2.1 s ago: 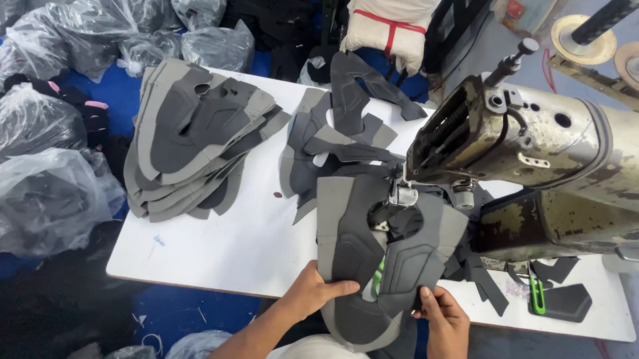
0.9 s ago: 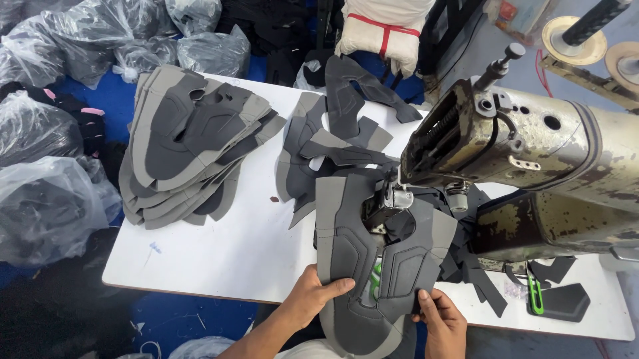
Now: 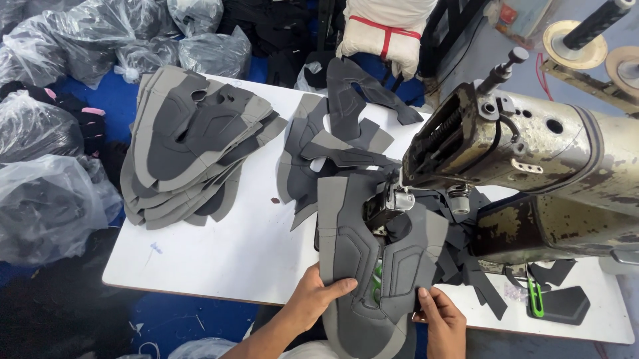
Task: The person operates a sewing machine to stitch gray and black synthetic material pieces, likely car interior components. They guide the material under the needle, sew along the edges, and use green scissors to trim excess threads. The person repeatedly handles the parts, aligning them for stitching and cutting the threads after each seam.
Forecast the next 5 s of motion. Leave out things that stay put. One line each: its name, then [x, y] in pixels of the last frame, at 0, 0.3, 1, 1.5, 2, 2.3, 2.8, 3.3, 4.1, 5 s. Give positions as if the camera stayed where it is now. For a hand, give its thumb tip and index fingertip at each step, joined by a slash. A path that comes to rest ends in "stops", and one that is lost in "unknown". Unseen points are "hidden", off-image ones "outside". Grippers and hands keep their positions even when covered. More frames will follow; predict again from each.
gray and black shoe upper: [377, 263] [372, 263] [357, 257] [352, 251] [350, 246] [349, 246] [351, 243] [361, 255] [362, 258] [356, 249]
small black overlay strip: hidden hidden [436, 262] [348, 269] [336, 259] [335, 259] [334, 255] [337, 265] [333, 269] [330, 256]
left hand: [353, 282]/[354, 264] [350, 281]/[350, 264] [332, 276]/[333, 261] [328, 268]/[336, 263] [322, 262]/[330, 270] [321, 262]/[332, 262] [333, 275]/[332, 255] [340, 278]/[343, 258] [336, 279]/[339, 261] [336, 269]/[337, 266]
right hand: [424, 290]/[420, 291] [421, 294]/[419, 288] [441, 295]/[440, 283] [363, 290]/[358, 280] [347, 287]/[345, 271] [344, 286]/[342, 271] [343, 285]/[344, 268] [386, 284]/[381, 262] [436, 200]/[444, 206] [363, 292]/[368, 264]

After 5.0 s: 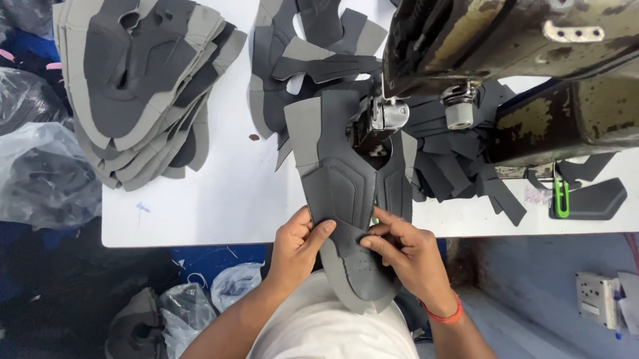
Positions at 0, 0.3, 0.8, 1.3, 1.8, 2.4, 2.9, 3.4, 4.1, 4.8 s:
gray and black shoe upper: [354, 194] [354, 195] [356, 196] [379, 193] stops
small black overlay strip: [324, 207] [322, 206] [323, 207] [319, 206] [316, 200] [314, 198] [314, 197] [315, 197] [319, 202] [320, 201]
left hand: [331, 223]/[334, 217] [330, 223]/[334, 221] [349, 235]/[348, 219] [354, 230]/[351, 215] stops
right hand: [367, 242]/[371, 209] [368, 238]/[373, 211] [364, 243]/[375, 221] [415, 236]/[425, 207] [412, 234]/[428, 206] [409, 233]/[425, 206] [409, 233]/[424, 208] [410, 232]/[425, 207] [412, 234]/[426, 207] [430, 231]/[434, 206]

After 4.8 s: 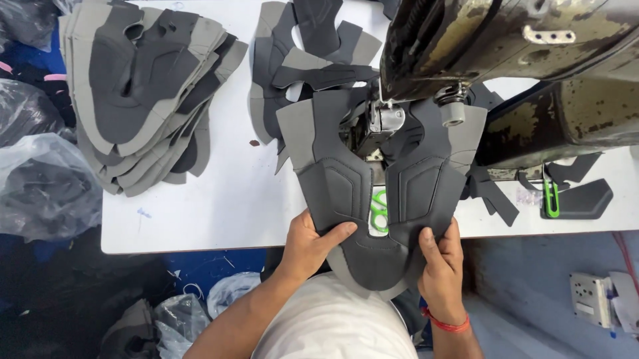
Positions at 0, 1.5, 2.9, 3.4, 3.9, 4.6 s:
gray and black shoe upper: [379, 191] [394, 208] [395, 223] [391, 212] [387, 204] [394, 171]
small black overlay strip: [318, 201] [361, 234] [371, 239] [368, 228] [365, 218] [375, 179]
left hand: [352, 226]/[349, 214] [381, 260]/[378, 246] [376, 209]/[364, 223] [370, 189]/[354, 208] [368, 179]/[350, 198] [376, 134]/[364, 158]
right hand: [426, 228]/[429, 204] [400, 259]/[403, 245] [406, 268]/[411, 256] [402, 255]/[407, 245] [399, 247]/[404, 238] [412, 204]/[417, 191]

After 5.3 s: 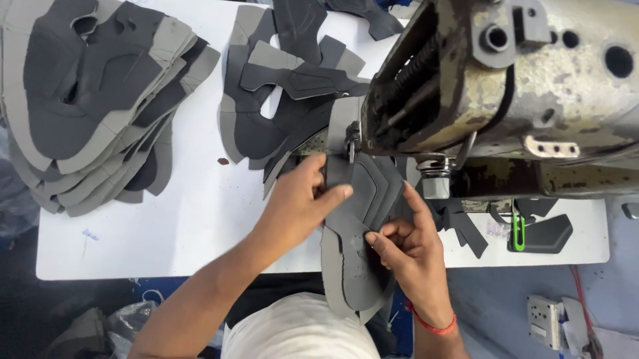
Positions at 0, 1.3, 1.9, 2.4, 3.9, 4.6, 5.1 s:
gray and black shoe upper: [363, 209] [370, 179] [342, 185] [324, 180] [325, 176] [354, 178] [359, 175]
small black overlay strip: [343, 211] [353, 172] [352, 175] [344, 157] [338, 136] [338, 127] [340, 122]
left hand: [348, 186]/[326, 185] [349, 182]/[334, 142] [341, 152]/[347, 113] [344, 177]/[347, 137] [343, 158]/[360, 118] [346, 150]/[356, 108] [345, 150]/[344, 100]
right hand: [373, 238]/[403, 186] [386, 189]/[393, 194] [368, 190]/[380, 178] [356, 182]/[369, 170] [386, 159]/[378, 163] [377, 215]/[354, 219] [391, 210]/[377, 232]

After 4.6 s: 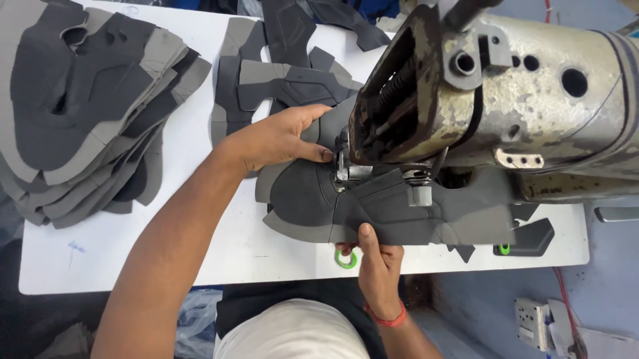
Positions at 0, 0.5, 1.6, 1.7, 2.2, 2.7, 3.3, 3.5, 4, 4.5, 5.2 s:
gray and black shoe upper: [344, 189] [349, 186] [341, 168] [342, 169] [333, 155] [331, 153] [338, 174] [350, 191] [350, 200] [365, 204] [327, 188]
small black overlay strip: [327, 140] [330, 135] [301, 138] [302, 137] [290, 129] [289, 124] hidden hidden hidden hidden hidden
left hand: [335, 163]/[346, 121] [335, 163]/[333, 113] [328, 173]/[307, 140] [328, 174]/[304, 139] [327, 173]/[294, 142] [325, 169]/[291, 138] [324, 175]/[278, 147] [321, 174]/[276, 146] [313, 183]/[289, 149] [317, 187]/[300, 153] [294, 170]/[253, 138]
right hand: [367, 225]/[345, 229] [381, 220]/[368, 242] [373, 215]/[390, 190] [374, 213]/[391, 191] [382, 191]/[400, 161] [390, 194]/[394, 191] [390, 267]/[387, 260] [442, 275]/[437, 268] [525, 212]/[536, 210] [520, 194]/[533, 199] [508, 187]/[521, 182]

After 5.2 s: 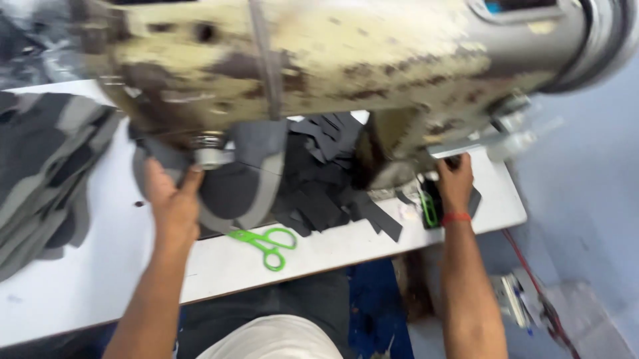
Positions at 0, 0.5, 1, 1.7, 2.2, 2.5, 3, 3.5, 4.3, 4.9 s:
gray and black shoe upper: [225, 175] [201, 173] stops
green-handled scissors: [258, 241] [258, 241] [258, 241] [258, 241] [258, 241] [258, 241] [265, 243] [270, 261] [76, 271] [174, 277]
gray and black shoe upper: [167, 144] [167, 144] [167, 144] [167, 144] [167, 144] [167, 144] [167, 144] [158, 165] [63, 218] outside
left hand: [199, 166]/[160, 146] [197, 230]/[204, 227] [220, 283]/[220, 278] [222, 288]/[220, 285] [223, 287]/[220, 282] [226, 287]/[222, 282] [157, 204]/[129, 183] [132, 152]/[118, 107] [14, 254]/outside outside
right hand: [439, 158]/[452, 152] [426, 211]/[427, 212] [249, 262]/[253, 238] [249, 256]/[250, 235] [253, 255]/[254, 235] [252, 255]/[255, 236] [289, 267]/[286, 244] [283, 295]/[289, 293] [90, 304]/[108, 319] [165, 324]/[193, 310]

